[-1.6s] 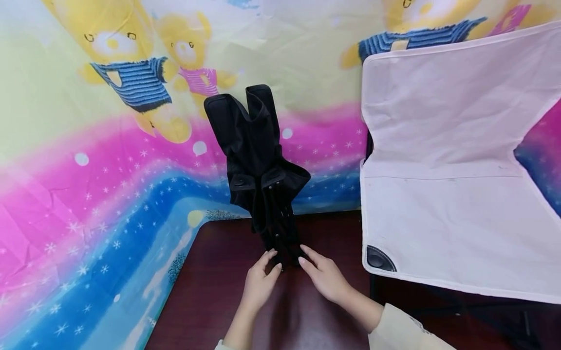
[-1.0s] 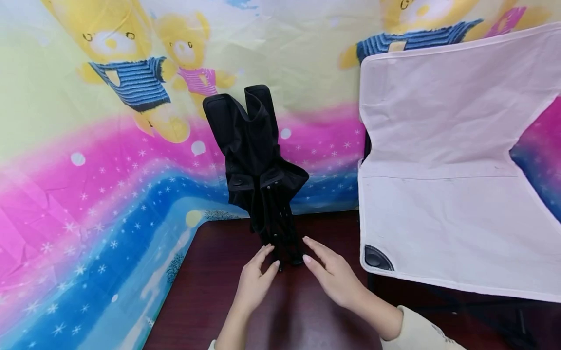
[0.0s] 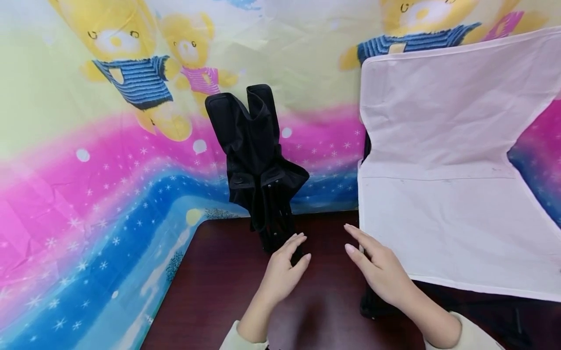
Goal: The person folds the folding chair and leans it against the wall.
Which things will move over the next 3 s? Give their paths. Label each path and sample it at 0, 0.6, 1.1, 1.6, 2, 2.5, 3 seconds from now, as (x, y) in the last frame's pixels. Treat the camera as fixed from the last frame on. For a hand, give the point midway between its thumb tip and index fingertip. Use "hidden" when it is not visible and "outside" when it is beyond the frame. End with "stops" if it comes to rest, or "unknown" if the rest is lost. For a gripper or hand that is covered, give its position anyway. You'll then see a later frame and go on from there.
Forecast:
left hand: (312, 245) (326, 247) (341, 249) (355, 252) (366, 259) (376, 266) (385, 268)
right hand: (349, 236) (375, 240) (399, 241) (429, 243) (448, 249) (471, 250) (510, 259)

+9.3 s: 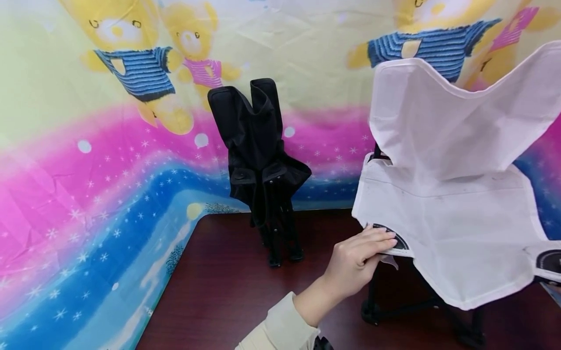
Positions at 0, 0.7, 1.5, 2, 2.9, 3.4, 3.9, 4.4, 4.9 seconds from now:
white folding chair: (450, 196) (446, 198) (443, 198) (440, 198) (437, 199) (434, 201) stops

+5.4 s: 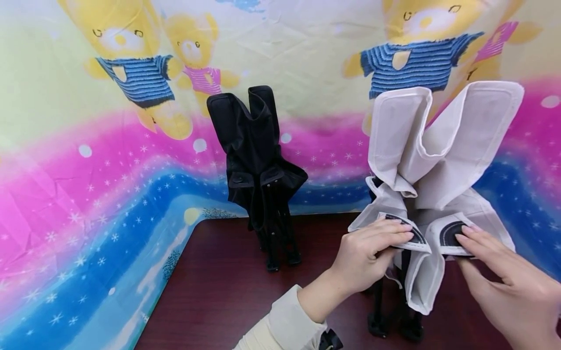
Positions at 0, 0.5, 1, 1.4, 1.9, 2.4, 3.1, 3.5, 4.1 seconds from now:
right hand: (466, 242) (464, 244) (463, 243) (466, 246) (469, 249) (482, 252) (460, 276) (452, 282) (442, 293)

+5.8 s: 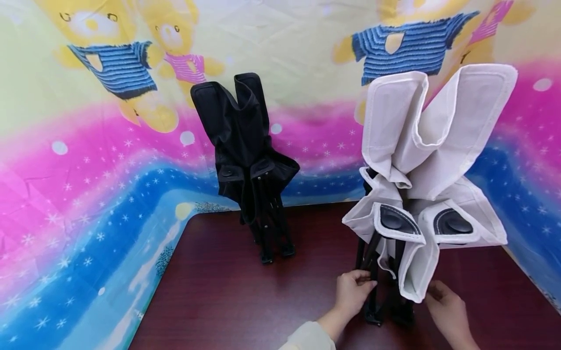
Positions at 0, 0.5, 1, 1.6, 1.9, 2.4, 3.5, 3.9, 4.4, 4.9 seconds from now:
white folding chair: (417, 195) (417, 195) (414, 191) (407, 185) (401, 181) (395, 175) (384, 165) (379, 161) (375, 158) (370, 155)
left hand: (378, 281) (380, 281) (379, 277) (375, 269) (373, 265) (369, 258) (361, 244) (359, 238) (355, 233) (353, 228)
right hand: (428, 291) (427, 291) (425, 287) (418, 278) (414, 272) (408, 263) (397, 248) (393, 242) (391, 238) (388, 232)

